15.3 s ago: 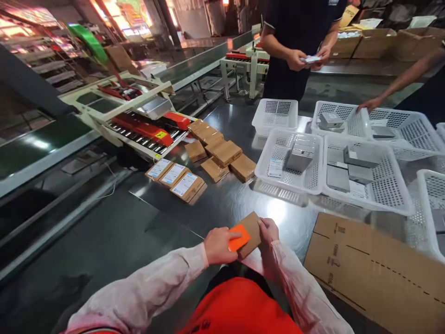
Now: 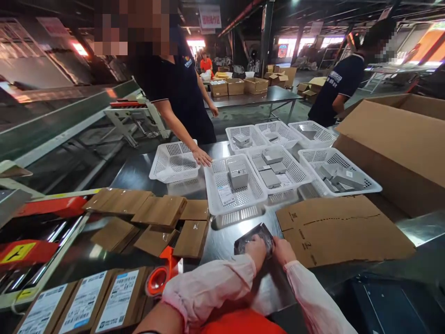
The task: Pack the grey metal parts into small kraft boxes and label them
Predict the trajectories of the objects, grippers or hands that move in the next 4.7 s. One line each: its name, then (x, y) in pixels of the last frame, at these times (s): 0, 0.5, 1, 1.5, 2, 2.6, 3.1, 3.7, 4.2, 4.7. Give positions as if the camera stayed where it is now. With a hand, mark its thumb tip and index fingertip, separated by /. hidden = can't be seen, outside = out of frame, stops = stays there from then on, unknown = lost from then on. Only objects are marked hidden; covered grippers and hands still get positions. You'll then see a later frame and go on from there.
orange tape dispenser: (162, 275) (162, 275) (162, 275) (162, 275) (162, 275) (162, 275) (162, 275) (160, 279) (166, 300) (242, 278)
small kraft box: (254, 245) (256, 247) (257, 249) (250, 252) (247, 248) (253, 256) (254, 259) (245, 269) (246, 269) (249, 267)
left hand: (258, 244)/(257, 243) (247, 262)/(251, 261) unknown
right hand: (273, 240)/(271, 244) (273, 240)/(270, 244) (271, 240)/(264, 230) (259, 248)/(254, 241) (253, 255)/(259, 251) (257, 251)/(260, 236) (258, 238)/(256, 237) (248, 239)/(246, 240) stops

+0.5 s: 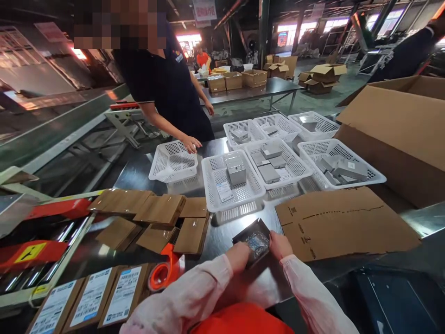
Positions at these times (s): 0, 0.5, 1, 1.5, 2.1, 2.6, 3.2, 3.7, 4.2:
orange tape dispenser: (164, 271) (164, 271) (164, 271) (164, 271) (164, 271) (164, 271) (163, 275) (167, 294) (239, 273)
small kraft box: (254, 243) (255, 245) (248, 247) (244, 244) (251, 252) (252, 255) (243, 265) (244, 264) (248, 262)
right hand: (272, 236)/(270, 239) (270, 235)/(264, 226) (258, 244)/(253, 237) (252, 250)/(258, 247) (256, 246)/(260, 232) (257, 233)/(256, 233) (247, 235)/(246, 236) stops

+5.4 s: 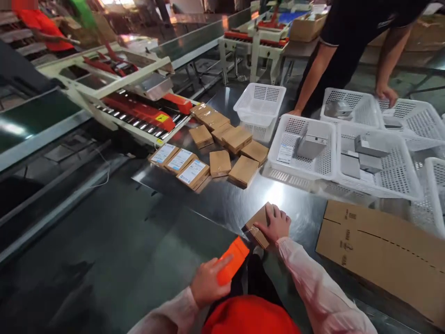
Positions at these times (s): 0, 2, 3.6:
orange tape dispenser: (232, 261) (265, 209) (238, 255)
small kraft box: (261, 225) (263, 241) (258, 231)
left hand: (226, 280)/(233, 256) (258, 204)/(263, 197) (234, 272)/(240, 250)
right hand: (256, 221)/(267, 203) (278, 200)/(261, 213) (258, 223)/(268, 227)

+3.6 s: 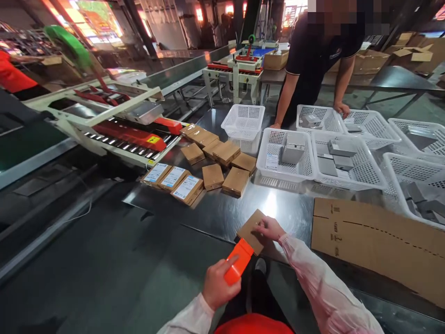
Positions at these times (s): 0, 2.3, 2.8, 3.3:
orange tape dispenser: (238, 261) (229, 270) (262, 234) (233, 259)
small kraft box: (254, 231) (244, 242) (260, 233) (253, 234)
left hand: (236, 280)/(239, 257) (223, 291)/(229, 268) (264, 250)/(264, 232) (228, 282)/(233, 261)
right hand: (253, 227)/(263, 229) (248, 219)/(250, 221) (275, 246)/(265, 215) (267, 247)/(253, 219)

